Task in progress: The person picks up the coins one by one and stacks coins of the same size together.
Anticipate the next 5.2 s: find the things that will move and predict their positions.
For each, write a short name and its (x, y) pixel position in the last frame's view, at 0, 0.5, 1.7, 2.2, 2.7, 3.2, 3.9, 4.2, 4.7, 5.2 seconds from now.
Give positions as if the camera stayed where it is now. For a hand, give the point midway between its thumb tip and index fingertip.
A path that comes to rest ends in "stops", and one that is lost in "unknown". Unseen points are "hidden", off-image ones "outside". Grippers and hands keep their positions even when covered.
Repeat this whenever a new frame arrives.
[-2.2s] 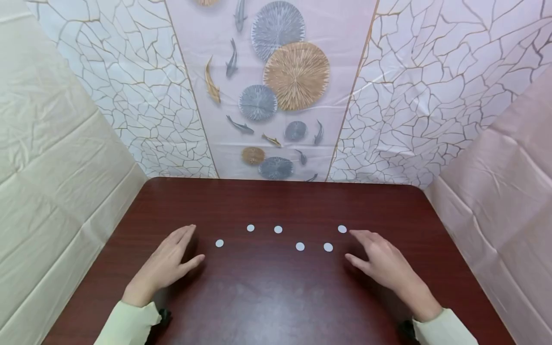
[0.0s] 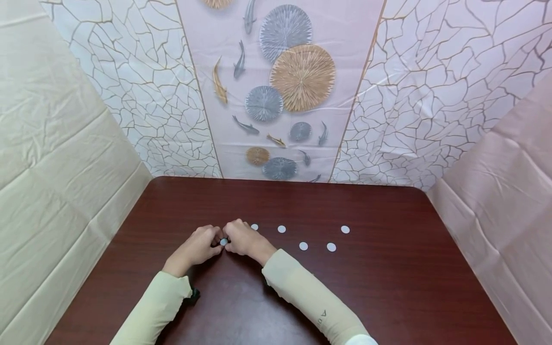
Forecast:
small silver coin: (223, 241) (222, 243) (237, 262) stops
left hand: (228, 243) (228, 243) (241, 262) stops
right hand: (234, 245) (233, 245) (248, 264) (251, 258) (262, 231) (258, 227) (257, 226) (255, 228) (259, 231) (259, 233)

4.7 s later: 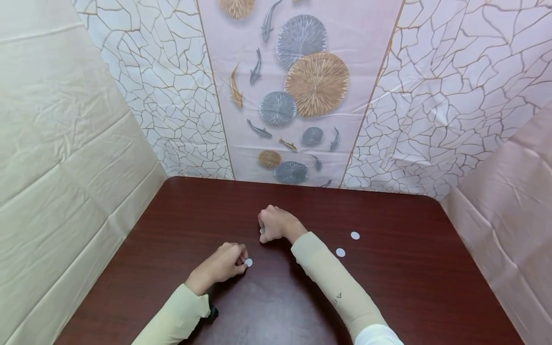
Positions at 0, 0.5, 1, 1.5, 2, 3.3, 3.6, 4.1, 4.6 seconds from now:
small silver coin: (262, 231) (262, 233) (256, 241) (251, 254) (250, 259) stops
right hand: (269, 233) (269, 234) (264, 243) (259, 255) (259, 260) stops

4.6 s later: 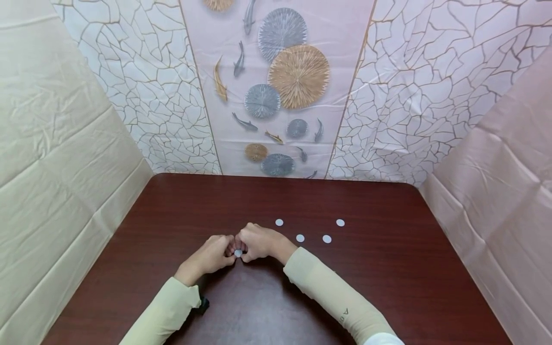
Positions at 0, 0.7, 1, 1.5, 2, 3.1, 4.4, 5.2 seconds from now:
right hand: (248, 253) (249, 254) (249, 254) (250, 254) (250, 254) (274, 230) (306, 239) (308, 240)

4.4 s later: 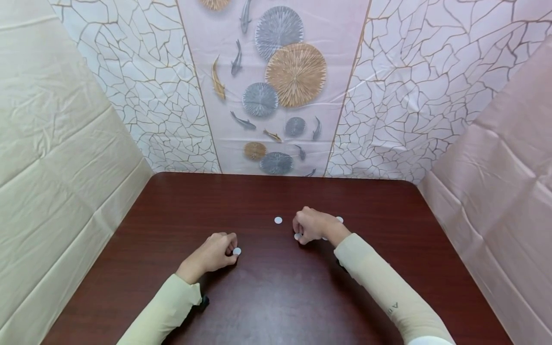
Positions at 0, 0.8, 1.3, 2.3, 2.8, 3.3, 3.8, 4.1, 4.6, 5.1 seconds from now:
medium silver coin: (298, 236) (298, 236) (300, 240) (314, 251) (321, 256) stops
left hand: (241, 251) (241, 251) (244, 250) (243, 252) (243, 252) (243, 253) (245, 241) (259, 227) (279, 217) (285, 221)
right hand: (304, 237) (306, 238) (308, 241) (324, 251) (330, 254) (328, 256) stops

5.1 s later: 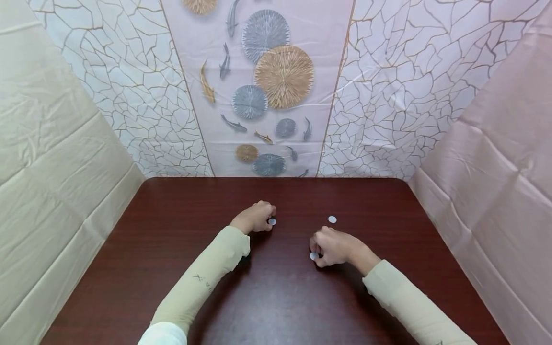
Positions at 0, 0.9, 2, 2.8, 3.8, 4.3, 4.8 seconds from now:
medium silver coin: (272, 221) (274, 222) (277, 226) (299, 243) (313, 254) stops
left hand: (278, 221) (280, 223) (278, 226) (301, 243) (315, 255) stops

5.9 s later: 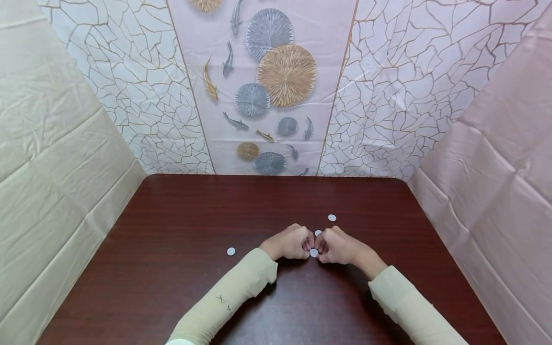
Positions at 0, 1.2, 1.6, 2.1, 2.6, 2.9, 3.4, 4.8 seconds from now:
large silver coin: (318, 234) (318, 234) (318, 234) (318, 234) (317, 234) (319, 233) (331, 236) (358, 254)
right hand: (323, 254) (328, 243) (329, 232) (324, 233) (324, 234) (327, 235) (337, 238) (362, 253)

